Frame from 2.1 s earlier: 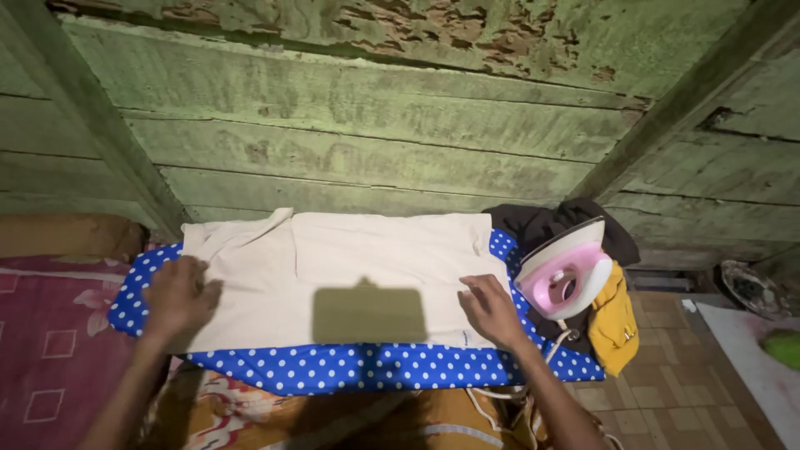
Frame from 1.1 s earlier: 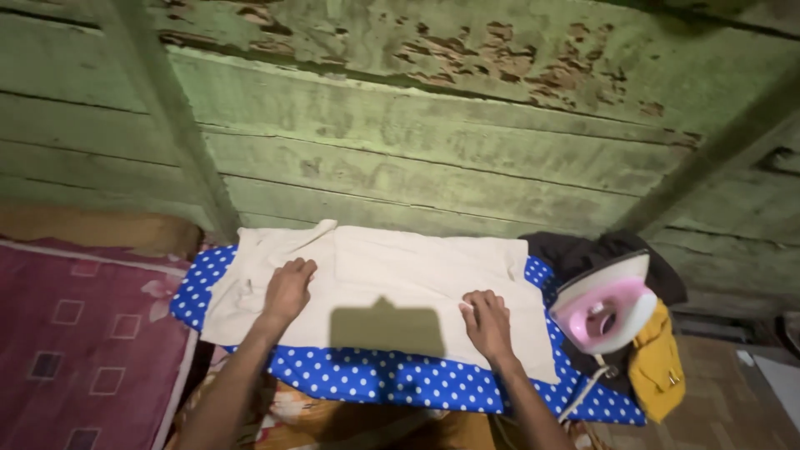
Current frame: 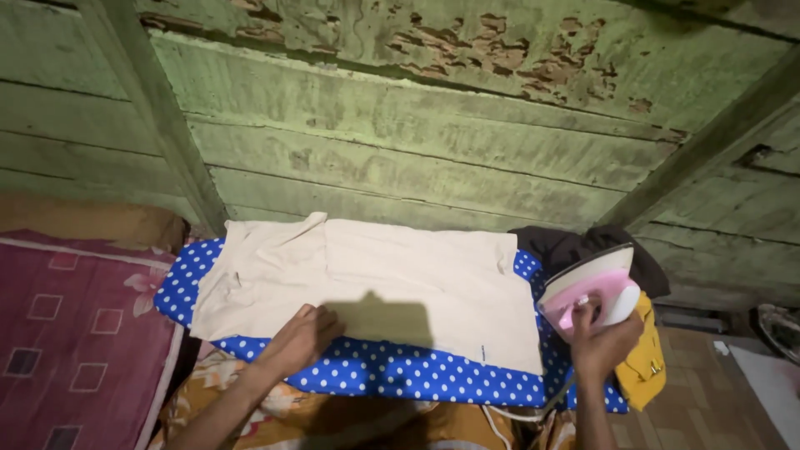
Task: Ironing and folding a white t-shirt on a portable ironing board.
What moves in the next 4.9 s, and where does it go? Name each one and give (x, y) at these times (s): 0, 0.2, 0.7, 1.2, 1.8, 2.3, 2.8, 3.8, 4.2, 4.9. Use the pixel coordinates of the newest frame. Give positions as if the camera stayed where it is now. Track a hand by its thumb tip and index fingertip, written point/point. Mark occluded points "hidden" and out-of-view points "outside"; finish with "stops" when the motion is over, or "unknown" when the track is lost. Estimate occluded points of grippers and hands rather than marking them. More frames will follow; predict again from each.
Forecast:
pink and white iron: (590, 295) (585, 287) (446, 311) (505, 326) (441, 331) (441, 313) (408, 311) (396, 308) (390, 313) (392, 305)
left hand: (325, 342)/(340, 329) (335, 345)/(337, 333) (374, 326)/(379, 311) (370, 343)/(366, 300) (369, 345)/(368, 299) (352, 331)/(362, 297) (345, 313)/(356, 290) (306, 280)/(307, 267) (281, 276)/(263, 260) (270, 284)/(267, 283)
right hand: (584, 303)/(626, 304) (591, 286)/(612, 295) (433, 301)/(450, 275) (479, 318)/(499, 295) (427, 335)/(428, 302) (416, 307)/(431, 282) (377, 306)/(400, 279) (362, 303)/(382, 281) (362, 316)/(378, 290) (360, 297)/(381, 279)

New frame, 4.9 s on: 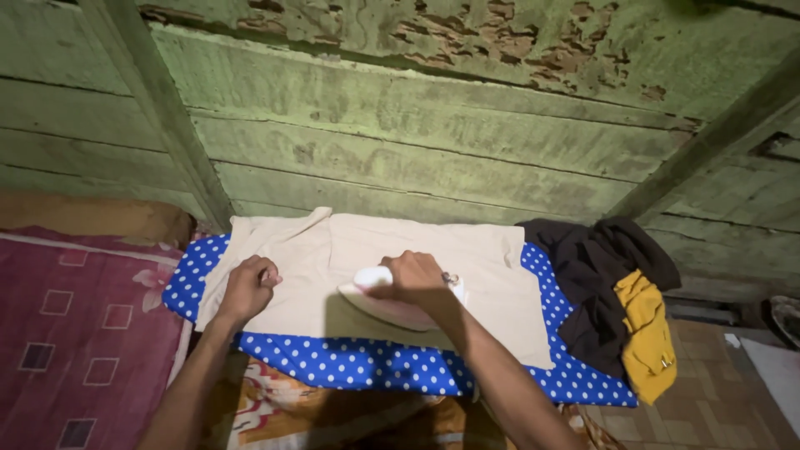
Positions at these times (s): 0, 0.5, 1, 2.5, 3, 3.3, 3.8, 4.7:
pink and white iron: (398, 299) (350, 298) (320, 311) (320, 319) (307, 305) (356, 305) (444, 311) (509, 325)
left hand: (274, 278)/(271, 277) (245, 271)/(232, 257) (264, 266)/(261, 257) (264, 273)/(264, 270) (251, 271)/(253, 270) (263, 276)/(252, 271) (304, 280)/(314, 265) (407, 307)/(413, 288)
right hand: (365, 291)/(386, 273) (318, 294)/(342, 270) (292, 315)/(314, 283) (291, 328)/(301, 297) (276, 305)/(300, 276) (318, 301)/(344, 277) (412, 301)/(435, 285) (481, 319)/(498, 300)

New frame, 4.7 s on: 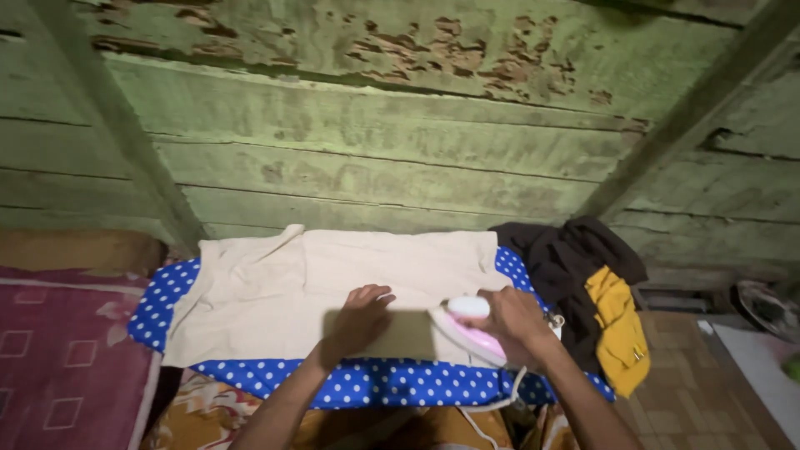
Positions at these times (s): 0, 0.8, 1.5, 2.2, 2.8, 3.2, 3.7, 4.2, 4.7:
pink and white iron: (488, 330) (516, 337) (433, 324) (326, 313) (328, 315) (478, 299) (577, 292) (568, 294) (563, 291)
left hand: (388, 320)/(393, 300) (365, 303)/(367, 296) (290, 298)/(290, 279) (233, 294)/(241, 281) (237, 290)/(243, 282) (244, 291)/(248, 284) (243, 293)/(248, 285) (256, 276)/(247, 251) (262, 264)/(251, 254)
right hand: (460, 325)/(476, 306) (491, 327)/(512, 307) (405, 323)/(422, 304) (289, 319)/(312, 290) (296, 317)/(318, 294) (470, 285)/(489, 268) (589, 289)/(607, 297) (571, 300)/(593, 303) (546, 294)/(594, 298)

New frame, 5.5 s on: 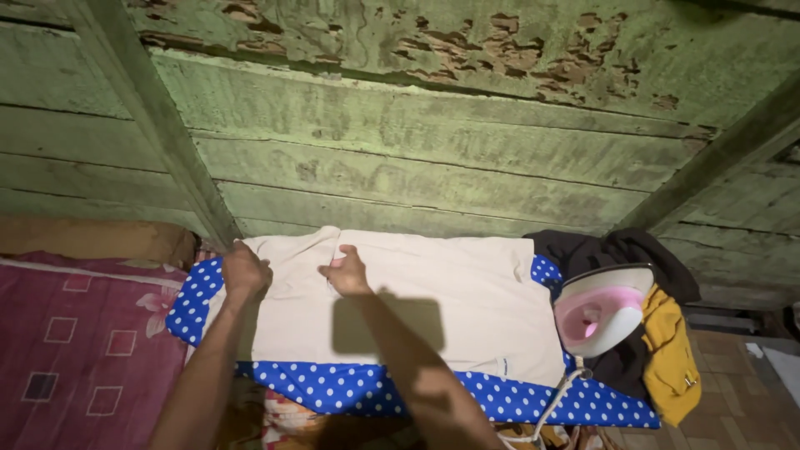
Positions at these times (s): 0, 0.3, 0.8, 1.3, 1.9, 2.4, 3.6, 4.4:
white t-shirt: (385, 297) (380, 299) (379, 298) (380, 301) (380, 316) (387, 315) (382, 349) (391, 352)
left hand: (268, 262)/(245, 248) (256, 248)/(252, 250) (249, 251)/(253, 237) (257, 284)/(245, 288) (224, 341)/(230, 345) (234, 333)/(198, 323) (194, 392)/(177, 374) (243, 303)/(222, 301)
right hand: (320, 268)/(342, 248) (326, 268)/(330, 238) (329, 255)/(322, 242) (327, 292)/(323, 288) (341, 332)/(333, 338) (505, 384)/(493, 350) (553, 435)/(534, 412) (525, 350)/(529, 335)

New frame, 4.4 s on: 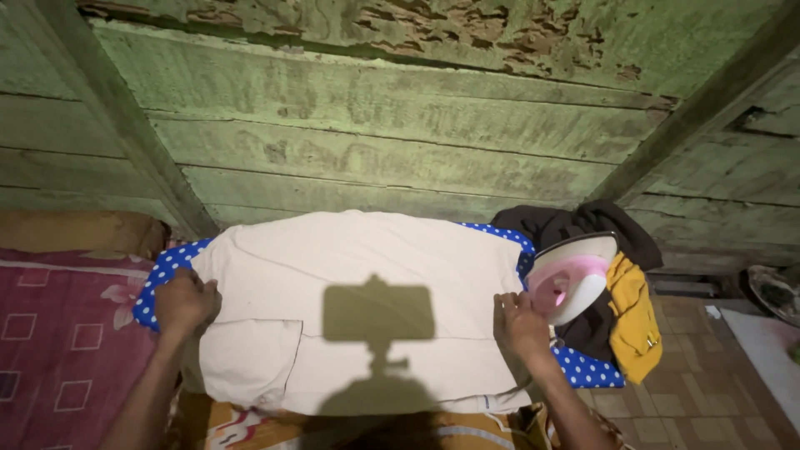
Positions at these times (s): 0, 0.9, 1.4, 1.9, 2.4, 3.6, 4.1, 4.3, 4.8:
white t-shirt: (359, 312) (374, 315) (375, 315) (366, 327) (359, 338) (358, 350) (365, 355) stops
left hand: (215, 282)/(194, 281) (256, 224)/(241, 224) (241, 218)/(244, 198) (252, 246)/(250, 244) (239, 301)/(236, 282) (214, 334)/(217, 331) (235, 311)/(215, 296) (230, 289)/(230, 284) (229, 302)/(224, 288)
right hand: (498, 313)/(502, 299) (495, 244)/(501, 234) (495, 245)/(496, 229) (493, 275)/(506, 268) (492, 314)/(508, 300) (508, 340)/(508, 317) (496, 329)/(494, 308) (354, 312)/(339, 295) (272, 309)/(273, 290)

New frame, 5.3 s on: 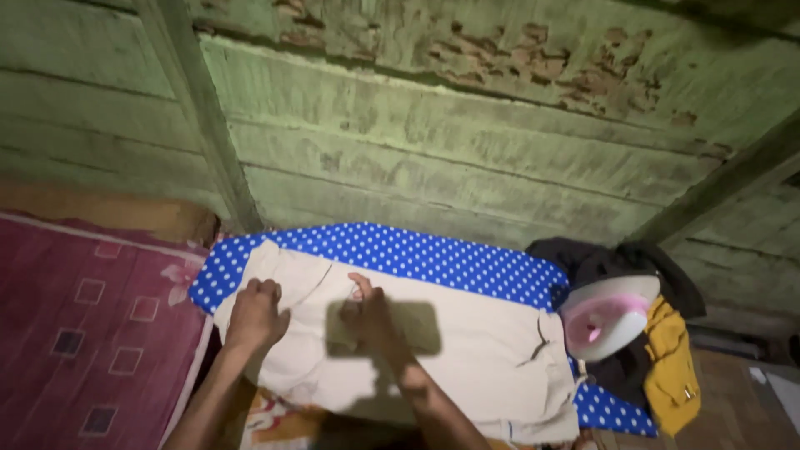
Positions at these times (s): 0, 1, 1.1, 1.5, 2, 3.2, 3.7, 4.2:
white t-shirt: (398, 350) (392, 346) (393, 347) (394, 335) (390, 317) (378, 316) stops
pink and white iron: (608, 318) (608, 318) (608, 318) (608, 318) (608, 318) (468, 298) (557, 322) (556, 326)
left hand: (290, 314)/(274, 302) (303, 265)/(301, 239) (303, 270)/(293, 242) (295, 253)/(295, 236) (302, 246)/(308, 223) (370, 305)/(361, 270) (356, 288)/(357, 273) (356, 289)/(358, 275)
right hand: (344, 312)/(350, 275) (522, 314)/(517, 297) (525, 322)/(521, 302) (532, 295)/(533, 291) (538, 332)/(540, 311) (458, 278)/(472, 259) (544, 298)/(562, 277) (548, 297)/(569, 290)

